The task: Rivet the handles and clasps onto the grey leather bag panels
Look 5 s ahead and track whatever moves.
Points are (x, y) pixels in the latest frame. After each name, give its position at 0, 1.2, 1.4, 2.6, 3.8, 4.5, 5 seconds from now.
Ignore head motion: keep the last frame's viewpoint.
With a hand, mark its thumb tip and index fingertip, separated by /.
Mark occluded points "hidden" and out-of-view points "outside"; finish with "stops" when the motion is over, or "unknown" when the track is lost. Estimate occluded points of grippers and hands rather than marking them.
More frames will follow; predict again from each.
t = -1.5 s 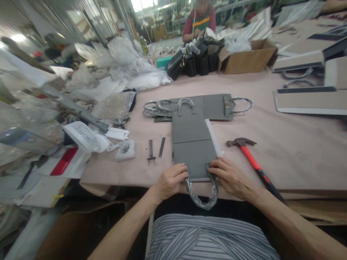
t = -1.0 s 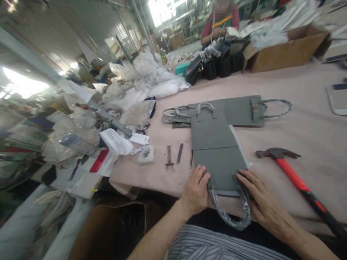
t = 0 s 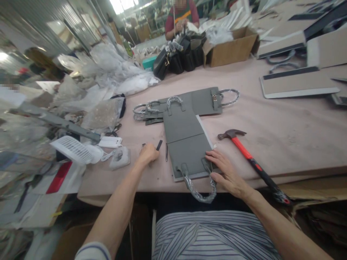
claw hammer with red and black handle: (247, 155) (247, 155) (247, 155) (247, 155) (247, 155) (247, 157) (250, 146)
flat steel chisel punch: (158, 148) (181, 164) (180, 162) (182, 163) (186, 161) (188, 162) (190, 161)
left hand: (157, 154)/(156, 154) (186, 165)/(184, 161) (184, 166)/(184, 161) (186, 166)/(186, 163) (189, 163)/(191, 161) (190, 164)/(193, 162) (192, 165)/(193, 162)
right hand: (211, 173)/(205, 158) (208, 172)/(205, 157) (208, 172)/(205, 158) (209, 173)/(205, 158) (210, 173)/(207, 158) (244, 158)/(245, 158) (238, 151)/(241, 160)

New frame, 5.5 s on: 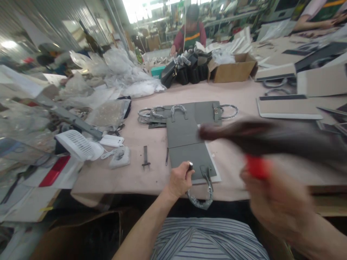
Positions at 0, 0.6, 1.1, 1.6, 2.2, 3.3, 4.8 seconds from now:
claw hammer with red and black handle: (241, 166) (237, 172) (236, 175) stops
flat steel chisel punch: (190, 167) (188, 167) (189, 170) (178, 163) (181, 161) (188, 169) (190, 164)
left hand: (190, 170)/(193, 168) (192, 170)/(192, 168) (188, 170)/(191, 168) (182, 163)/(182, 162) (187, 161)/(184, 157) (192, 170)/(193, 168) (192, 167)/(194, 166)

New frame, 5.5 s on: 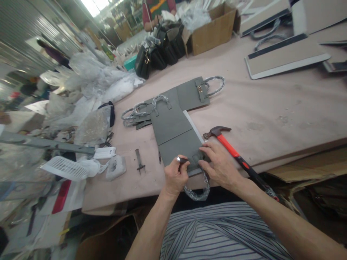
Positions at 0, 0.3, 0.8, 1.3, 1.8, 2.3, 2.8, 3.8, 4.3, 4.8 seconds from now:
claw hammer with red and black handle: (235, 154) (237, 155) (257, 144) (242, 144) (234, 145) stops
flat steel chisel punch: (182, 160) (184, 160) (185, 157) (186, 161) (181, 160) (170, 151) (147, 158) stops
thin round steel punch: (160, 157) (160, 157) (160, 157) (160, 157) (160, 157) (160, 157) (160, 157) (157, 151) (174, 155) (177, 156)
left hand: (186, 161)/(187, 159) (187, 162)/(188, 160) (187, 161)/(189, 160) (187, 161)/(190, 161) (186, 162)/(190, 157) (175, 153)/(177, 152) (151, 157)/(150, 155) (157, 156)/(158, 155) (181, 156)/(177, 155) (180, 157)/(180, 157)
right hand: (202, 159)/(199, 149) (234, 157)/(236, 154) (231, 152)/(238, 162) unknown

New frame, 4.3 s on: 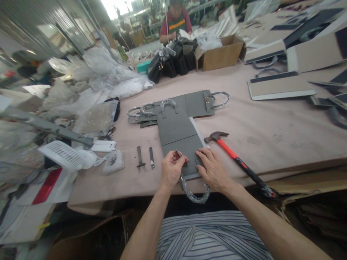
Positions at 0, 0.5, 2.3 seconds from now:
claw hammer with red and black handle: (234, 157) (234, 157) (230, 173)
thin round steel punch: (180, 155) (183, 157) (187, 162)
left hand: (187, 157)/(182, 156) (185, 158)/(185, 159) (188, 163)/(191, 164)
right hand: (199, 164)/(196, 153) (199, 164)/(196, 153) (236, 167)/(241, 177)

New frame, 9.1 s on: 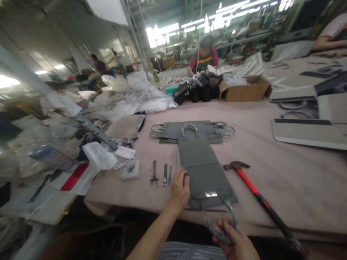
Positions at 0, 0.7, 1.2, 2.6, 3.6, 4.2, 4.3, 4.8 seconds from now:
T-shaped two-pronged punch: (155, 172) (155, 172) (154, 170) (172, 186) (177, 190) (181, 193) (183, 193) (184, 193)
left hand: (186, 178)/(188, 173) (179, 183)/(182, 179) (154, 172)/(151, 174) (181, 190)/(181, 189) (184, 194)/(185, 192) (187, 196)/(188, 195) stops
right hand: (221, 220)/(221, 221) (213, 222)/(215, 225) (212, 218)/(215, 219) (201, 201)/(199, 189) (215, 201)/(214, 191) (222, 222)/(230, 213) (222, 222)/(230, 213) (234, 220)/(235, 211)

